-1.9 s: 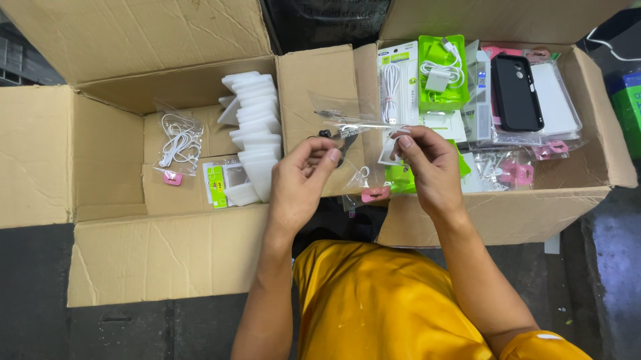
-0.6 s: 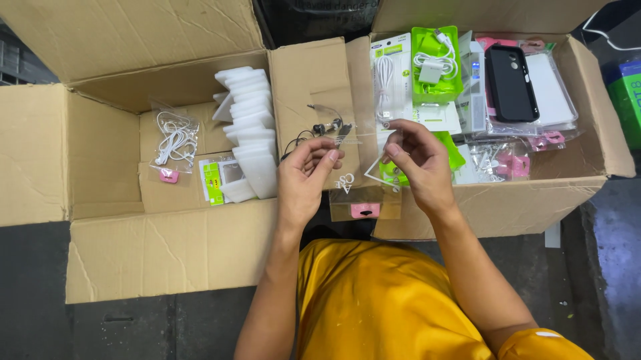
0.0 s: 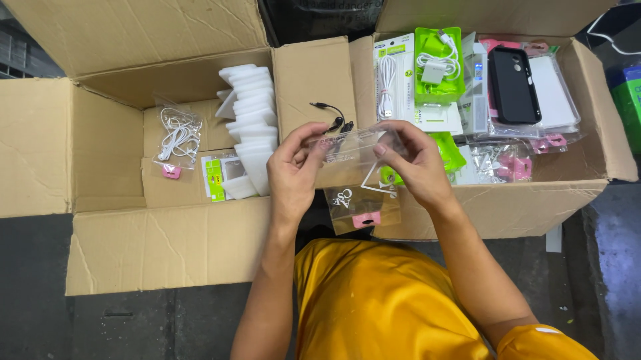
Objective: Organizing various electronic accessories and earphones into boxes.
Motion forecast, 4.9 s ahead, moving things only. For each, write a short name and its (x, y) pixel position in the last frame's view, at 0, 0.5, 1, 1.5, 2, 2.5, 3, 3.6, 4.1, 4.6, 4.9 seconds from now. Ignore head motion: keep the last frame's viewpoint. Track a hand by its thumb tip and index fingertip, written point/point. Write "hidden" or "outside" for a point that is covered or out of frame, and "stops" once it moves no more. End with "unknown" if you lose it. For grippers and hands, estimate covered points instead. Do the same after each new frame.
empty clear plastic bag with pink tab: (358, 178) (363, 178) (355, 171) (352, 154) (351, 149) (349, 149) (331, 145) (308, 139) (295, 139) (347, 130) (346, 141)
left hand: (326, 143)/(324, 126) (313, 155)/(332, 148) (307, 143)/(319, 129) (339, 159)/(319, 128) (347, 156)/(321, 122) (335, 157)/(319, 129) (314, 154)/(299, 128) (283, 144)/(273, 115) (269, 149)/(265, 124) (277, 139)/(277, 126) (299, 148)/(293, 137)
right hand: (379, 150)/(378, 130) (382, 128)/(374, 117) (386, 126)/(374, 111) (370, 137)/(384, 98) (357, 158)/(368, 125) (363, 155)/(373, 124) (346, 156)/(357, 120) (321, 139)/(326, 115) (320, 133)/(317, 110) (371, 132)/(369, 119) (369, 140)/(368, 131)

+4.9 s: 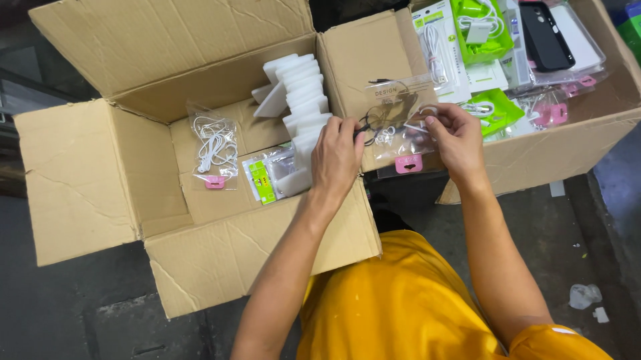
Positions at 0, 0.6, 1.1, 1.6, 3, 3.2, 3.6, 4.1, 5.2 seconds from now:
empty clear plastic bag with pink tab: (403, 123) (396, 125) (364, 141) (361, 154) (501, 109) (511, 89) (555, 88) (550, 106) (552, 101)
black wired earphones: (383, 113) (333, 119) (354, 131) (351, 149) (487, 116) (505, 96) (554, 85) (541, 102) (526, 121)
left hand: (363, 137)/(357, 127) (315, 136)/(310, 129) (319, 145)/(316, 133) (333, 135)/(326, 127) (474, 108)/(466, 90) (492, 91)/(481, 78) (540, 95)/(524, 79) (525, 97)/(522, 89) (520, 110)/(517, 102)
right hand: (428, 118)/(424, 109) (417, 122)/(417, 107) (388, 133)/(383, 118) (386, 141)/(377, 135) (510, 110)/(485, 79) (537, 96)/(515, 80) (559, 82)/(553, 68) (552, 105)/(550, 91) (531, 125)/(523, 114)

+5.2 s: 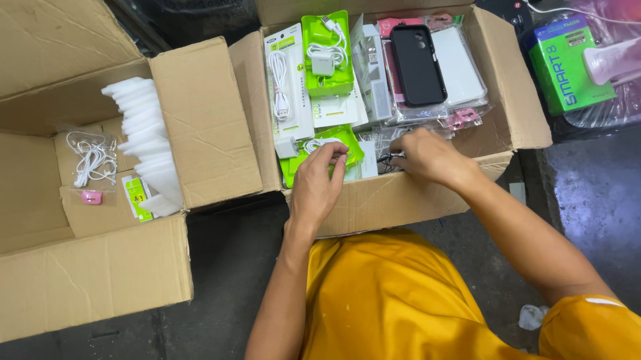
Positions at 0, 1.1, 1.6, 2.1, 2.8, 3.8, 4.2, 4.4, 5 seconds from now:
black wired earphones: (393, 158) (385, 158) (388, 159) (385, 158) hidden (376, 147) stops
clear bag of white earphones with pink tab: (92, 164) (92, 164) (92, 164) (92, 164) (92, 164) (92, 164) (92, 164) (106, 148) (142, 157)
left hand: (343, 158)/(343, 149) (341, 159)/(341, 150) (340, 160)/(339, 150) (338, 158)/(339, 150) (267, 135)/(269, 128) (112, 161)/(114, 154) (127, 165)/(137, 165) (126, 180)/(132, 163) (136, 151)/(131, 134)
right hand: (394, 163)/(393, 149) (394, 166)/(382, 151) (389, 150)/(392, 133) (380, 158)/(380, 148) (309, 134)/(307, 122) (152, 173)/(153, 167) (139, 200)/(140, 192) (143, 201)/(146, 193) (143, 196)/(148, 188)

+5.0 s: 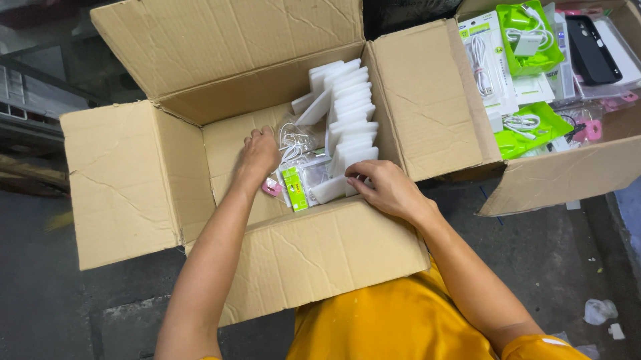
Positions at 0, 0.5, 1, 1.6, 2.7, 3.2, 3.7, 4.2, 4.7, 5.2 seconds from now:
clear bag of white earphones with pink tab: (288, 153) (304, 161) (291, 138) (337, 151) (366, 199) (362, 207) (366, 216) (372, 205) (368, 202) (365, 204)
left hand: (273, 149)/(266, 133) (288, 155)/(287, 153) (275, 135)/(273, 132) (322, 150)/(324, 140) (354, 165)/(355, 150) (336, 170)/(342, 151) (324, 178)/(344, 174) (331, 183)/(350, 177) (356, 184)/(350, 150) (360, 179)/(351, 154)
right hand: (350, 182)/(348, 175) (348, 183)/(348, 175) (350, 181)/(348, 176) (359, 169)/(354, 160) (385, 161)/(383, 148) (397, 157)/(391, 141) (411, 162)/(405, 152) (397, 174)/(402, 149) (394, 173)/(400, 151) (377, 181)/(375, 170)

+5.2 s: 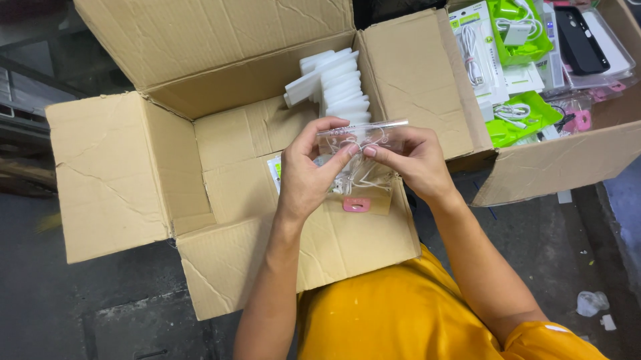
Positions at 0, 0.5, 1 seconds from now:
clear bag of white earphones with pink tab: (361, 166) (367, 163) (376, 168)
left hand: (354, 148)/(345, 124) (348, 145)/(329, 102) (346, 145)/(347, 131)
right hand: (371, 153)/(369, 143) (379, 137)/(376, 136) (380, 135)/(372, 137)

